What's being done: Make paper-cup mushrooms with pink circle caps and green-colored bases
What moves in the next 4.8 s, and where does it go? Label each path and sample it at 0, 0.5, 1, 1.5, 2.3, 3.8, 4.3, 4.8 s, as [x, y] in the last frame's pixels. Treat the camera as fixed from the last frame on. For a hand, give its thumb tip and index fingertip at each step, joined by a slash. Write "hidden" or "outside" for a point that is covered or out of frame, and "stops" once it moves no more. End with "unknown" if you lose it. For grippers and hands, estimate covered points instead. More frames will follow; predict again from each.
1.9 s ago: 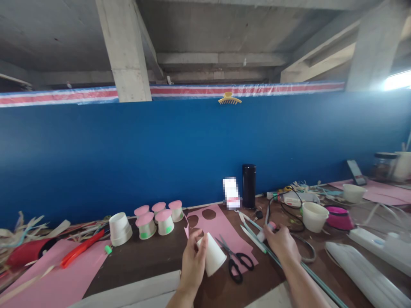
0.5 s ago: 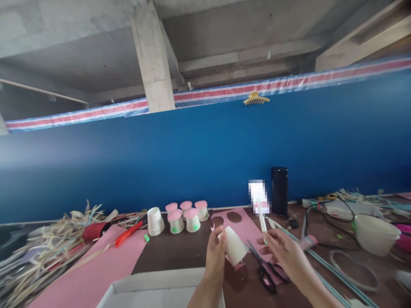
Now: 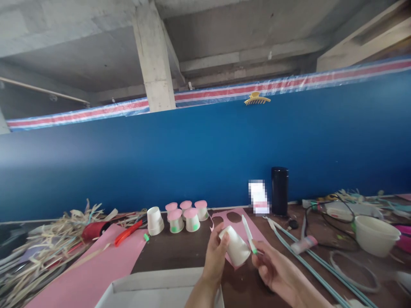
white paper cup: [236, 246] [241, 226] [218, 223] [216, 222] [224, 224] [231, 227] stops
white marker with green end: [249, 234] [258, 228] [250, 228] [241, 237] [239, 239] [261, 247] stops
left hand: [226, 233]/[223, 224] [222, 229]/[239, 241] [217, 230]/[217, 231] [215, 230]/[216, 232] [218, 230]/[220, 231] [230, 236]/[230, 236] [232, 238]/[231, 238] [232, 239]/[231, 239]
right hand: [252, 241]/[255, 243] [256, 235]/[256, 236] [246, 241]/[248, 246] [252, 242]/[251, 237] [253, 236]/[253, 240] [249, 247]/[247, 233] [247, 249]/[243, 237] [248, 248]/[247, 232]

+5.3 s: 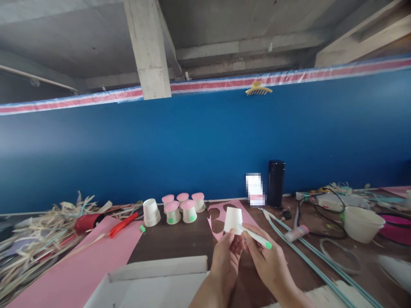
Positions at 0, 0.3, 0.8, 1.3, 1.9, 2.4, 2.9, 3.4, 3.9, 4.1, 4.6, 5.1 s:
right hand: [247, 236]/[244, 224] [247, 236]/[244, 225] [247, 235]/[245, 223] [247, 235]/[245, 223] [247, 235]/[244, 224] [246, 237]/[242, 230] [242, 240]/[237, 232] [250, 234]/[247, 224] stops

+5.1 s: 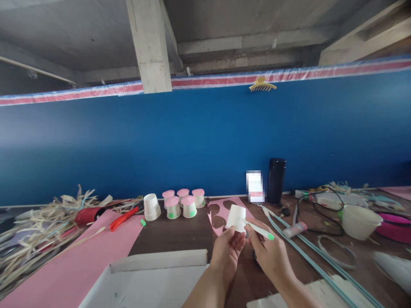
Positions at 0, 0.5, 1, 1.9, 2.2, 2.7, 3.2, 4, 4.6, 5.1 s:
left hand: [234, 228]/[234, 229] [232, 227]/[232, 229] [231, 227]/[231, 229] [228, 225]/[227, 226] [227, 225]/[228, 225] [226, 225]/[228, 226] [226, 224]/[227, 225] [225, 224]/[226, 225] [223, 222]/[224, 223] [221, 222]/[222, 223]
right hand: [249, 229]/[247, 219] [250, 227]/[248, 220] [251, 227]/[248, 220] [252, 227]/[247, 221] [251, 227]/[247, 223] [250, 227]/[247, 220] [250, 227]/[248, 221] [250, 228]/[248, 220] [247, 230]/[245, 223] [246, 231]/[243, 227]

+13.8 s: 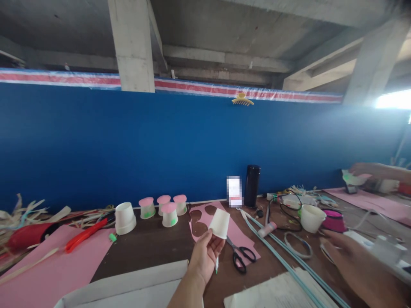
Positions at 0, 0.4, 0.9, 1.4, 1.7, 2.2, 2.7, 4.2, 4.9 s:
white paper cup: [220, 223] [208, 216] [207, 215] [208, 214] [208, 215] [207, 214] [212, 216] [217, 220] [220, 222]
white marker with green end: [217, 263] [217, 263] [217, 263] [218, 251] [218, 252] [225, 234] [233, 239] [245, 225] [243, 228]
left hand: [212, 231]/[211, 230] [202, 227]/[202, 224] [201, 225]/[202, 223] [201, 225]/[202, 223] [202, 225]/[203, 223] [200, 225]/[201, 223] [204, 226]/[206, 225] [219, 231]/[220, 232] [221, 233]/[224, 233]
right hand: [324, 237]/[312, 234] [244, 260]/[243, 252] [224, 242]/[227, 248] [216, 242]/[223, 253] [216, 247]/[221, 251] [223, 230]/[227, 241] [224, 227]/[222, 231] [234, 226]/[229, 222] [232, 228]/[229, 223]

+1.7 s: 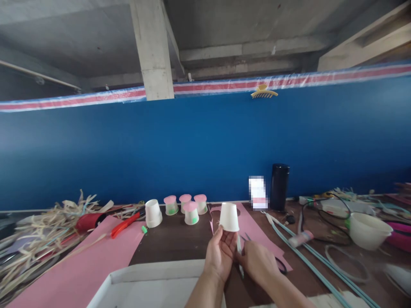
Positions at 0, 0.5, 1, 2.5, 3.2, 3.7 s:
white paper cup: [229, 216] [227, 216] [233, 218] [238, 223] [242, 225] [242, 226]
white marker with green end: [240, 257] [247, 239] [256, 245] [270, 232] [267, 234] [266, 234]
left hand: [223, 227]/[223, 224] [220, 226]/[221, 224] [225, 228]/[226, 227] [241, 234]/[242, 236] [243, 237]/[247, 237] [243, 237]/[247, 237]
right hand: [238, 251]/[244, 256] [246, 234]/[251, 247] [246, 230]/[244, 235] [257, 230]/[252, 226] stops

